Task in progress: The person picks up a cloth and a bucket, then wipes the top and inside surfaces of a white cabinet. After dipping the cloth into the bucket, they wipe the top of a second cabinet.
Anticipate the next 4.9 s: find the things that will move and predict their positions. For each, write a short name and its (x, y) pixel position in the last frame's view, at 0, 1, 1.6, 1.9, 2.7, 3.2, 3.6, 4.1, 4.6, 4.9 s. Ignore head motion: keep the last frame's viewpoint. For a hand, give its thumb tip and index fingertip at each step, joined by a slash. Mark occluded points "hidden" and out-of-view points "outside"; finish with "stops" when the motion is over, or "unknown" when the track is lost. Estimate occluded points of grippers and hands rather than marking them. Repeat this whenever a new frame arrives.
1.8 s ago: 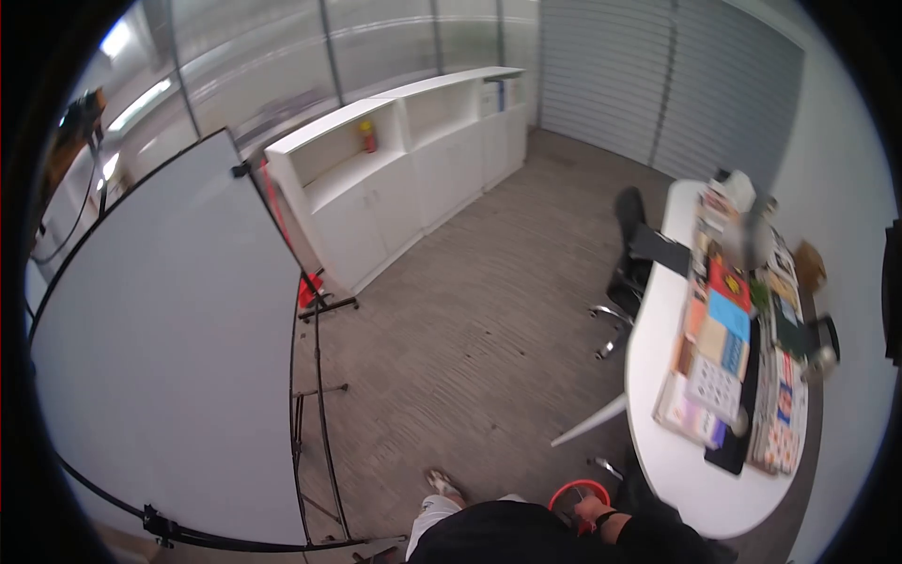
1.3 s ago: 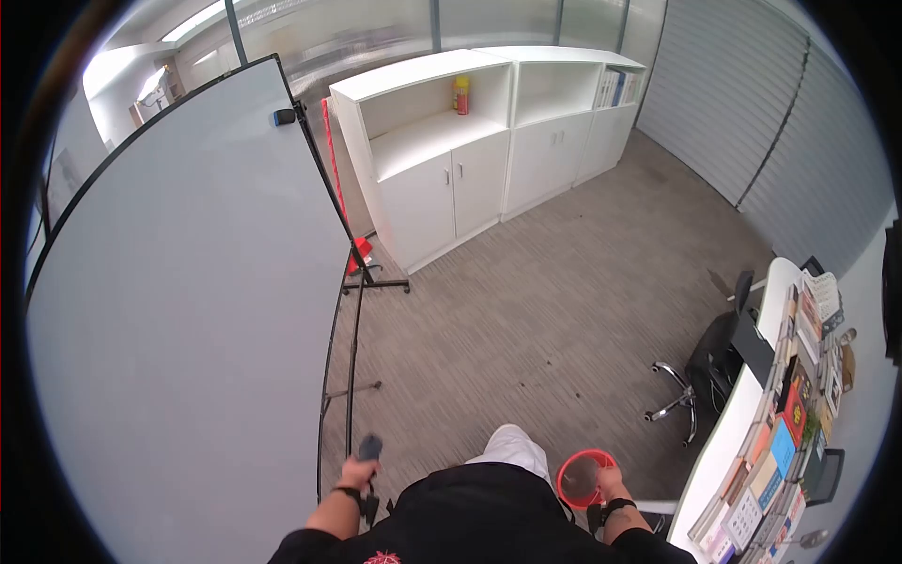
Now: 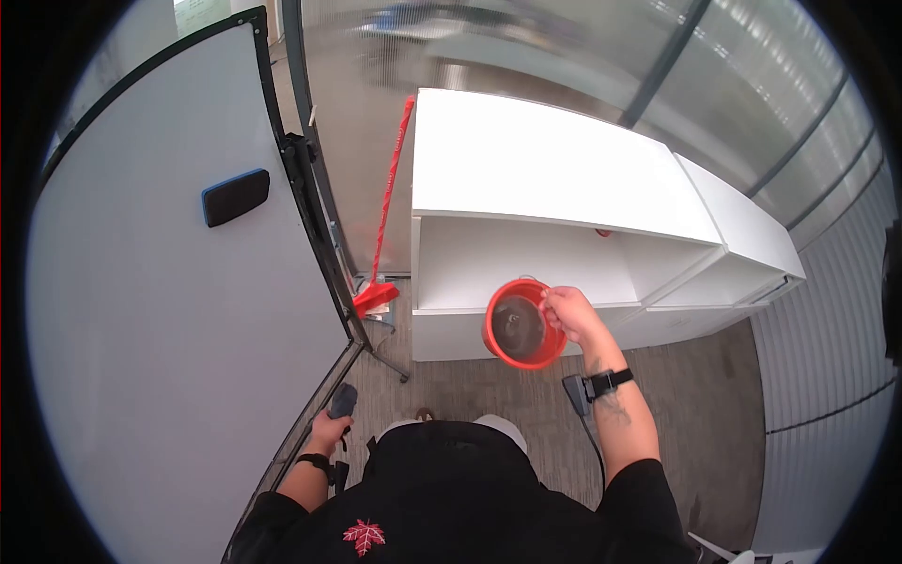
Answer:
red plastic bucket: (524, 324) (481, 257) stops
gray and pink cloth: (342, 402) (362, 424) (400, 308) (453, 300) (475, 296) (476, 283) (487, 294) (489, 328) (520, 325) (508, 275)
left hand: (347, 426)/(340, 423) (379, 439)/(368, 444) (408, 328)/(396, 317) (448, 322)/(446, 299) (432, 315)/(421, 286) (439, 278)/(434, 251) (477, 281)/(476, 282) (467, 321)/(469, 307) (452, 325)/(454, 319) (448, 239)/(440, 242)
right hand: (543, 297)/(540, 302) (495, 217)/(492, 215) (501, 303)/(498, 295) (460, 323)/(459, 298) (538, 308)/(536, 291) (539, 297)/(538, 277) (484, 317)/(490, 273) (533, 302)/(525, 289) (566, 307)/(560, 285) (598, 231)/(600, 207)

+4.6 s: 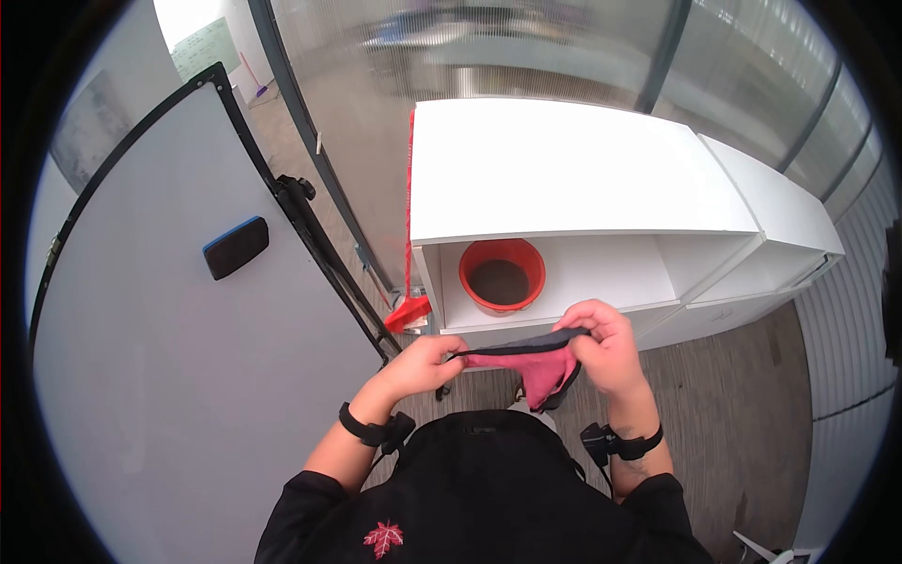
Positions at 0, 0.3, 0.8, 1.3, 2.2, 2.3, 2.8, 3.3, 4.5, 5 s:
gray and pink cloth: (528, 362) (501, 321) (478, 165) (501, 188) (563, 107) (543, 145) (504, 151) (513, 174) (514, 168) (511, 193)
left hand: (462, 362)/(464, 356) (435, 288)/(430, 290) (420, 100)/(421, 94) (424, 197)/(430, 185) (414, 21)/(419, 16) (424, 30)/(428, 26) (425, 79)/(426, 73) (418, 158)/(431, 146) (419, 146)/(419, 136) (426, 234)/(431, 222)
right hand: (575, 342)/(565, 321) (603, 259)/(603, 231) (553, 81)/(550, 75) (565, 145)/(558, 133) (688, 77)/(682, 53) (656, 75)/(648, 58) (571, 77)/(571, 71) (596, 154)/(594, 145) (606, 123)/(604, 118) (610, 218)/(608, 208)

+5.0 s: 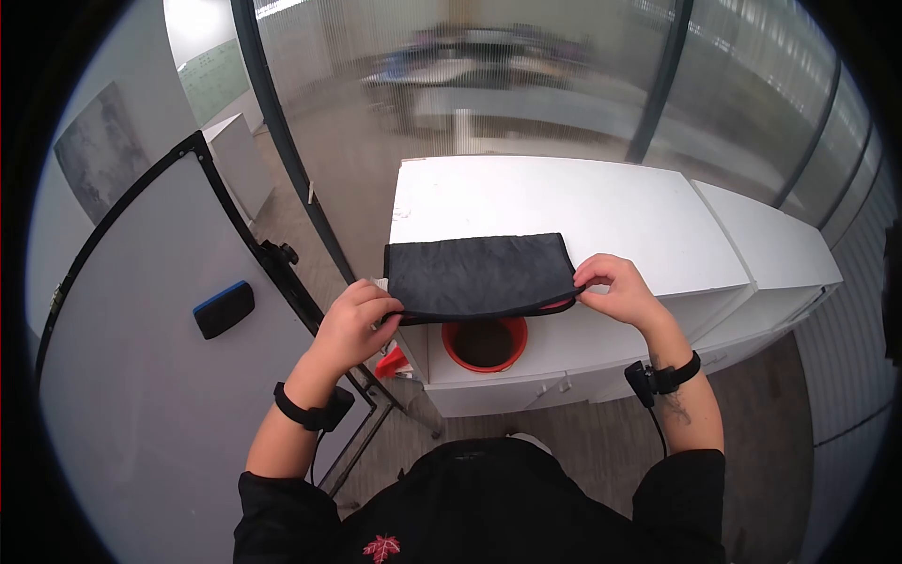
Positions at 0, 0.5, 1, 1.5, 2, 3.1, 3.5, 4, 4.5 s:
gray and pink cloth: (479, 278) (481, 279) (459, 276) (429, 293) (432, 280) (428, 265) (418, 209) (420, 169) (477, 230)
left hand: (395, 319)/(399, 309) (410, 334)/(411, 314) (517, 338)/(514, 291) (434, 370)/(423, 344) (402, 337)/(410, 314) (387, 291)/(385, 282) (397, 257)/(380, 239) (405, 257)/(382, 248) (406, 256)/(385, 247)
right hand: (582, 297)/(580, 288) (580, 303)/(573, 295) (549, 256)/(533, 252) (448, 279)/(418, 267) (423, 247)/(406, 226) (402, 294)/(397, 257) (390, 225)/(391, 202) (396, 178)/(399, 160) (456, 254)/(449, 221)

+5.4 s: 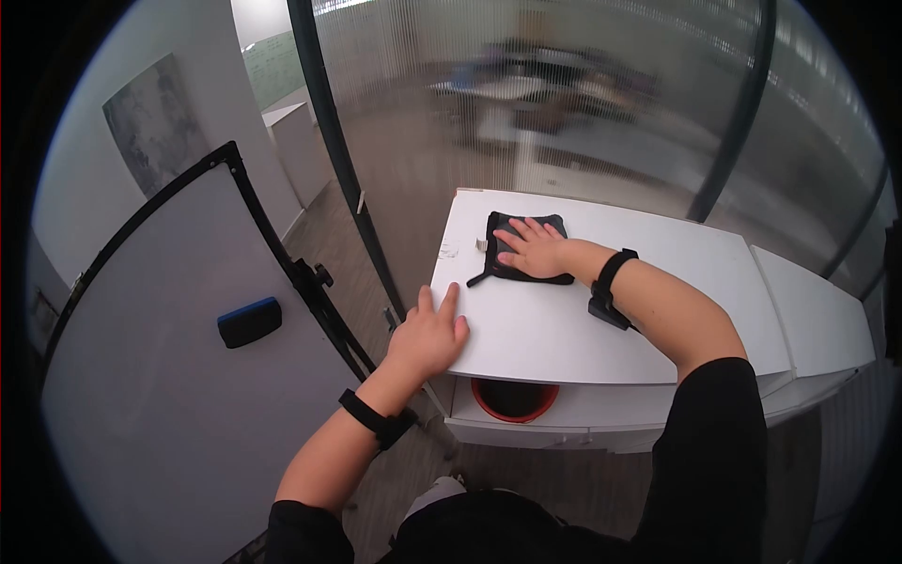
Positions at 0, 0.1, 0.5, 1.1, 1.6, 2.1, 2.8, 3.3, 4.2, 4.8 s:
gray and pink cloth: (527, 248) (523, 230) (522, 209) (573, 353) (565, 281) hidden hidden (615, 269) (631, 260) (672, 356)
right hand: (500, 258)/(499, 233) (497, 237)/(498, 216) (498, 212)/(503, 194) (550, 391)/(544, 343) (539, 298)/(537, 265) unknown

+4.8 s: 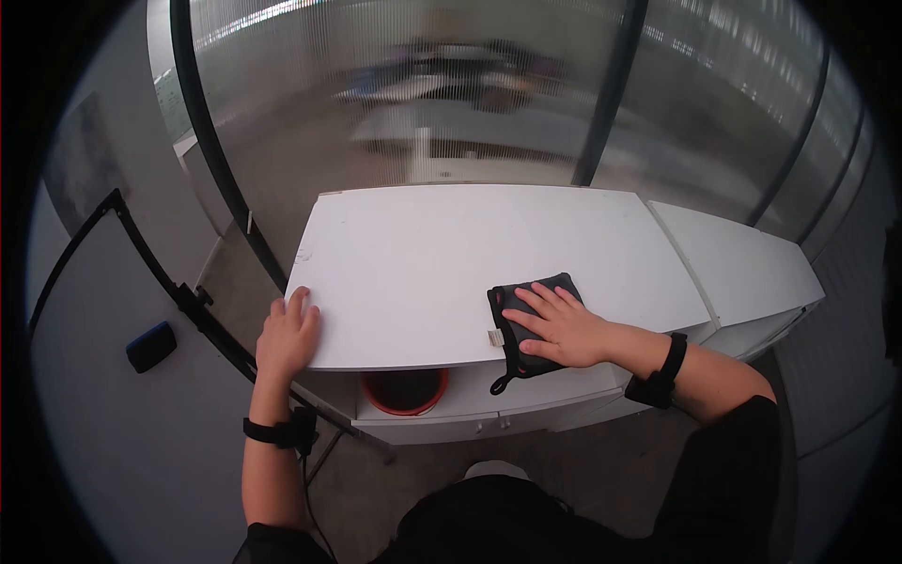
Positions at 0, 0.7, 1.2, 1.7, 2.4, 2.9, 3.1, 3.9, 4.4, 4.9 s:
gray and pink cloth: (538, 324) (507, 200) (541, 264) (578, 316) (583, 268) (585, 241) (615, 288) (617, 239) (634, 246) (649, 254)
left hand: (312, 312)/(301, 292) (309, 307)/(302, 291) (304, 311)/(300, 292) (306, 313)/(299, 290) (299, 309)/(297, 291) (293, 312)/(292, 292) stops
right hand: (523, 344)/(510, 307) (486, 205)/(487, 188) (522, 277)/(515, 249) (565, 335)/(552, 301) unknown

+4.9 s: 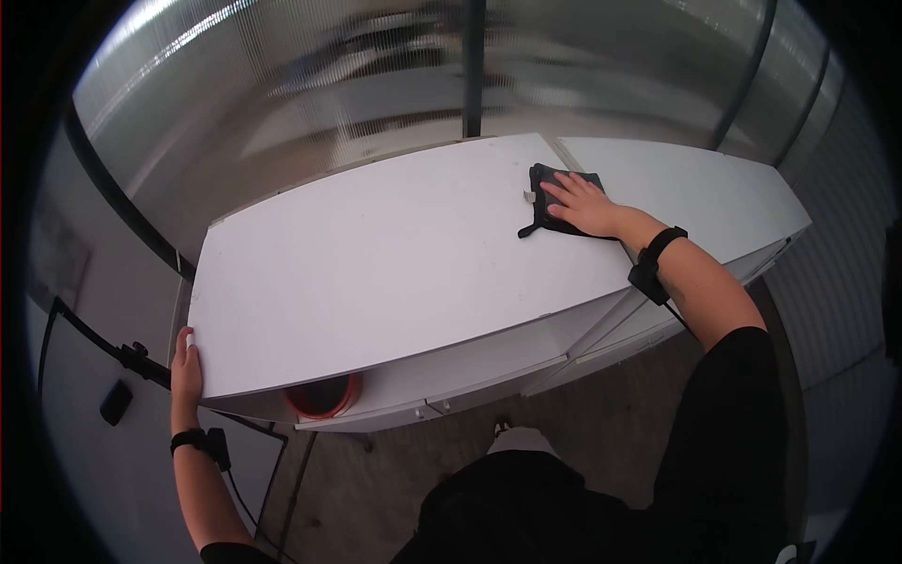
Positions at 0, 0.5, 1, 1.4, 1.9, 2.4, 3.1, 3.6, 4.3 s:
gray and pink cloth: (569, 200) (602, 256) (598, 256) (509, 412) (522, 343) hidden hidden (523, 317) hidden
left hand: (189, 348)/(189, 328) (193, 349)/(192, 329) (195, 350)/(191, 331) (196, 343)/(194, 325) (195, 345)/(189, 329) (191, 353)/(179, 335) (191, 353)/(182, 334) (202, 334)/(199, 343) (211, 341)/(206, 329)
right hand: (550, 210)/(546, 185) (577, 269)/(580, 232) (594, 288)/(580, 246) (538, 399)/(515, 389) (524, 367)/(517, 340) (490, 357)/(491, 349) (406, 369)/(405, 360) (515, 319)/(518, 299) unknown

